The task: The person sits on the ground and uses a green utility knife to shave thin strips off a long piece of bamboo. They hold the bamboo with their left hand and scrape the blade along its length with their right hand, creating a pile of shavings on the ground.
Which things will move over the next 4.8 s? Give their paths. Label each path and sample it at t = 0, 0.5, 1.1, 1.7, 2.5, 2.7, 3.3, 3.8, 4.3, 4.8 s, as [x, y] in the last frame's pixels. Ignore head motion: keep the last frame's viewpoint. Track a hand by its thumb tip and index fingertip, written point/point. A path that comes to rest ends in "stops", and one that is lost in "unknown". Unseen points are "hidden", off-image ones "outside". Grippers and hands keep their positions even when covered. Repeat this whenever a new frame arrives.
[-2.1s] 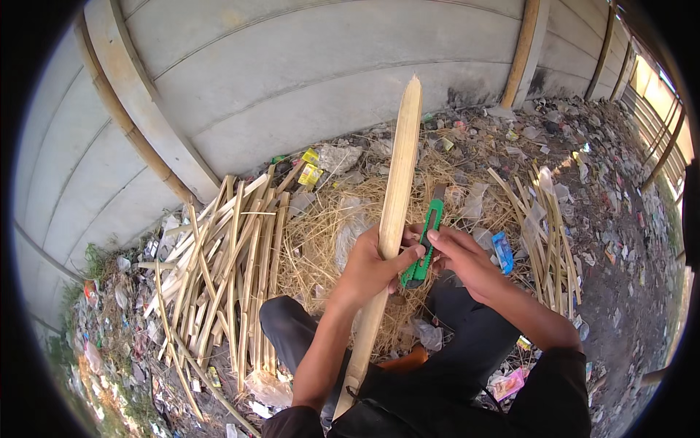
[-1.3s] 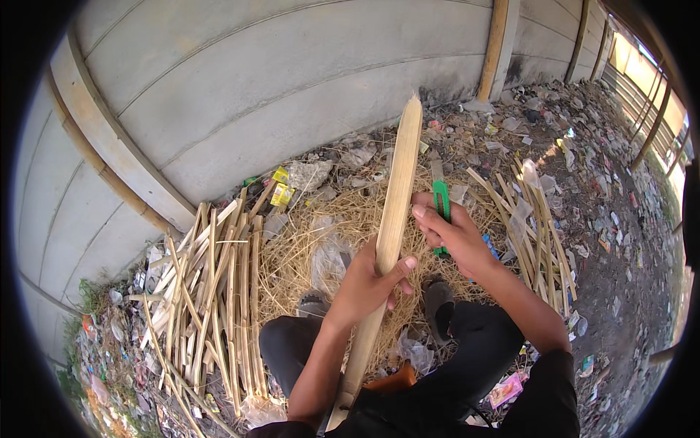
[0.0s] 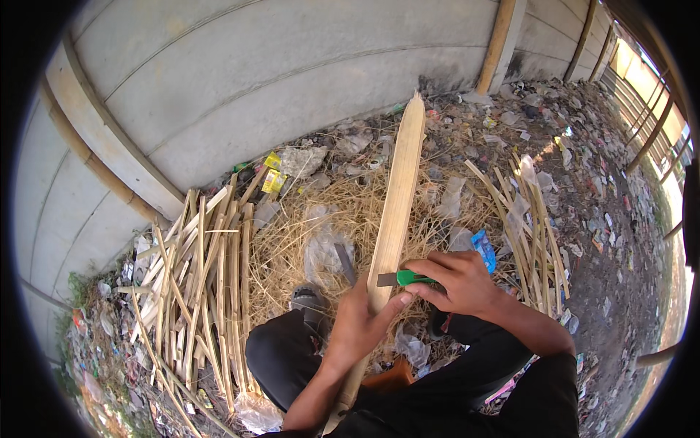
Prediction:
long pointed bamboo strip: [384, 270] [378, 277] [382, 288] [378, 291] [389, 294] [389, 295] [382, 296] [379, 296] [385, 304] [379, 296]
green utility knife: [416, 279] [414, 276] [431, 256] [424, 254] [442, 234] [441, 226] [416, 289] [411, 287] [477, 214] [409, 294]
left hand: [407, 297]/[392, 277] [393, 300]/[378, 285] [397, 306]/[382, 290] [392, 302]/[376, 294] [397, 330]/[374, 303] [402, 315]/[379, 296] [399, 308]/[394, 295] [392, 307]/[387, 292] [398, 315]/[392, 305] [399, 317]/[397, 301]
right hand: [408, 288]/[409, 267] [406, 286]/[410, 267] [424, 263]/[428, 249] [416, 263]/[420, 249] [420, 244]/[418, 236] [417, 242]/[418, 235] [407, 300]/[412, 282] [402, 296]/[409, 279] [461, 217]/[466, 206] [399, 305]/[407, 287]

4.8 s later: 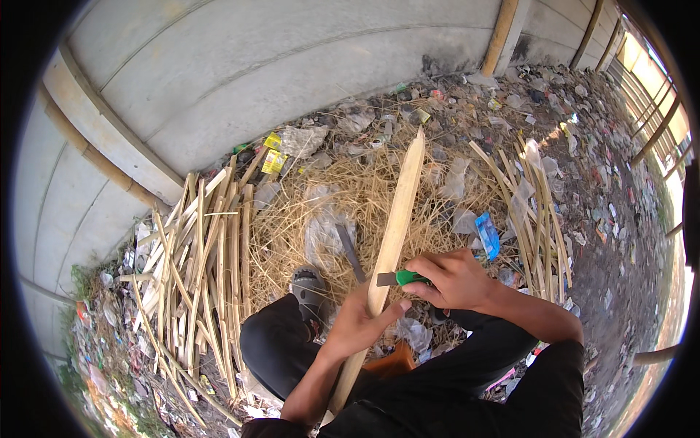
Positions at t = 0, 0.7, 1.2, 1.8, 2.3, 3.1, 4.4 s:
long pointed bamboo strip: [382, 279] [387, 287] [382, 278] [379, 287] [389, 293] [377, 288] [372, 285]
green utility knife: [413, 278] [461, 224] [405, 285] [418, 264] [481, 186] [418, 258] [453, 203]
left hand: [403, 302]/[401, 285] [399, 310]/[394, 306] [392, 304]/[386, 308] [388, 303]/[386, 302] [392, 308]/[389, 313] [384, 305]/[381, 286] [391, 297]/[379, 286]
right hand: [403, 290]/[411, 270] [449, 232]/[455, 220] [397, 295]/[406, 278] [405, 276]/[415, 261] [464, 188]/[469, 183] [407, 268]/[418, 254] [460, 211]/[446, 176]

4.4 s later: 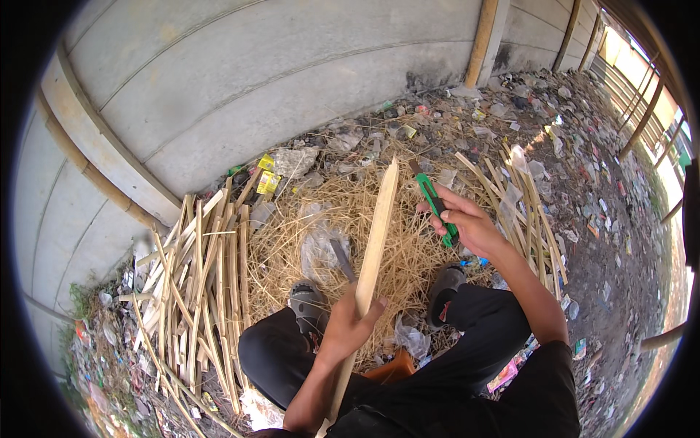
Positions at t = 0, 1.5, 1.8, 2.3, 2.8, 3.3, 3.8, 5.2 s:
green utility knife: [436, 209] [404, 269] [398, 278] [409, 255] [415, 250] [398, 272] [429, 217] [414, 241]
left hand: [384, 300]/[372, 292] [385, 301]/[370, 283] [382, 296]/[372, 280] [383, 298]/[372, 290] [387, 300]/[368, 290] [385, 299]/[364, 283] [392, 306]/[369, 295] [372, 317]/[371, 316]
right hand: [443, 215]/[428, 184] [396, 280]/[393, 262] [387, 289]/[389, 273] [397, 263]/[403, 251] [406, 260]/[408, 241] [390, 284]/[393, 267] [417, 226]/[423, 213] [403, 248]/[406, 236]

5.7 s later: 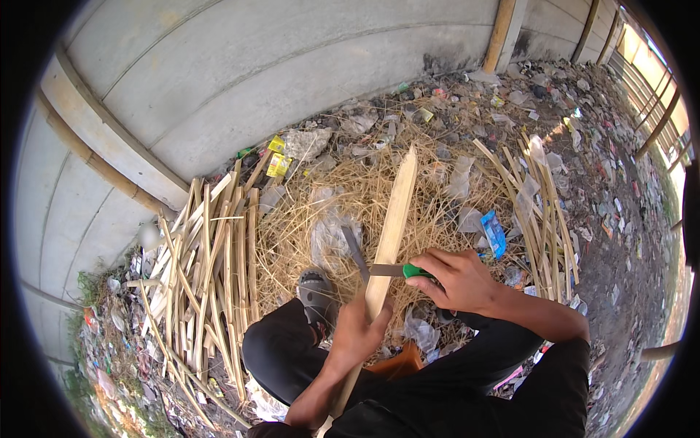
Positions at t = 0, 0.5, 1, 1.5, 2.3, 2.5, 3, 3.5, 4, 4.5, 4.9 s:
long pointed bamboo strip: [377, 287] [380, 294] [388, 295] [410, 312] [393, 295] [400, 290] [443, 275] [453, 274] [418, 220] [430, 223] [436, 232]
green utility knife: [418, 272] [434, 235] [472, 208] [483, 200] [463, 179] [466, 182] [519, 179] [514, 171] [466, 124] [500, 140] [540, 149]
left hand: [389, 302]/[381, 294] [387, 309]/[378, 296] [406, 306]/[384, 293] [385, 353]/[359, 328] [253, 280]/[246, 283] [239, 256]/[236, 259] [228, 271]/[222, 268] [264, 289]/[258, 285] [370, 225]/[381, 234] [403, 295]/[394, 268] [353, 332]/[328, 313]
right hand: [410, 282]/[416, 267] [423, 240]/[428, 229] [454, 198]/[446, 207] [459, 187]/[464, 208] [439, 163]/[443, 182] [441, 165]/[445, 185] [507, 160]/[508, 174] [502, 153]/[498, 166] [447, 107]/[446, 120] [486, 122]/[489, 137] [533, 122]/[533, 134]

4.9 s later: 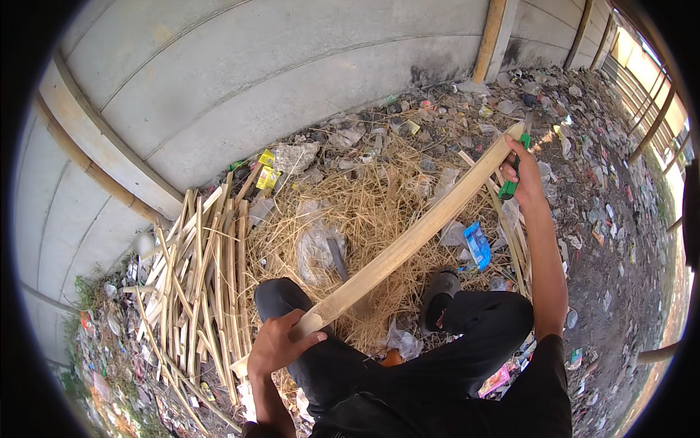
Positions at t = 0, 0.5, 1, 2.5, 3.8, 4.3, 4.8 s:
long pointed bamboo strip: [405, 247] [373, 196] [384, 194] [382, 193] [391, 189] [388, 204] [382, 211]
green utility knife: [515, 162] [433, 207] [390, 276] [382, 283] [388, 277] [420, 224] [415, 234]
left hand: [328, 339]/[306, 321] [345, 317]/[333, 303] [365, 308]/[348, 300] [367, 311]/[356, 298] [370, 298]/[350, 295] [364, 317]/[345, 316] [354, 323]/[338, 329]
right hand: [508, 135]/[509, 148] [430, 213]/[428, 210] [382, 288]/[386, 270] [375, 293]/[378, 277] [381, 285]/[384, 270] [409, 230]/[414, 219] [405, 242]/[408, 229]

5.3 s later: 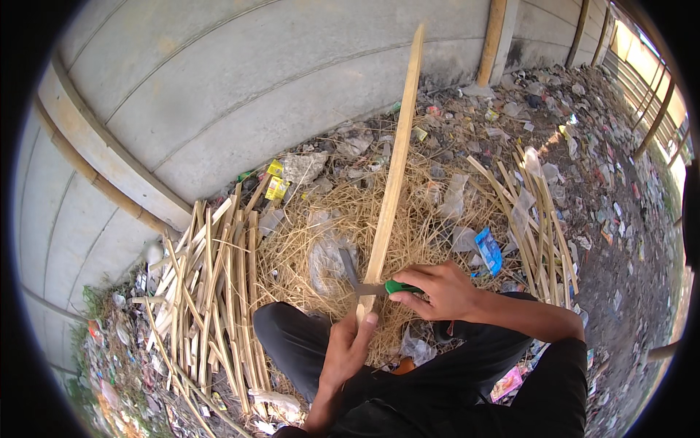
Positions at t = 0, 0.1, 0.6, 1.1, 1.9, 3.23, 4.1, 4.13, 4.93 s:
long pointed bamboo strip: [393, 192] [392, 197] [394, 207] [411, 241] [352, 208] [356, 210] [355, 209] [355, 208] [389, 185]
green utility knife: [401, 288] [402, 287] [407, 274] [463, 192] [439, 222] [442, 221] [436, 221] [436, 221] [397, 285]
left hand: [372, 314]/[373, 312] [372, 315]/[371, 316] [370, 321]/[366, 323] [364, 356]/[357, 355] [342, 326]/[341, 337] [346, 327]/[344, 340] [346, 327]/[343, 338] [347, 326]/[343, 336] [376, 309]/[352, 317]
right hand: [393, 298]/[395, 283] [393, 298]/[396, 284] [399, 281]/[402, 267] [451, 193]/[451, 190] [442, 225]/[429, 197] [445, 215]/[431, 209] [441, 227]/[425, 213] [440, 226]/[425, 213] [391, 296]/[390, 277]

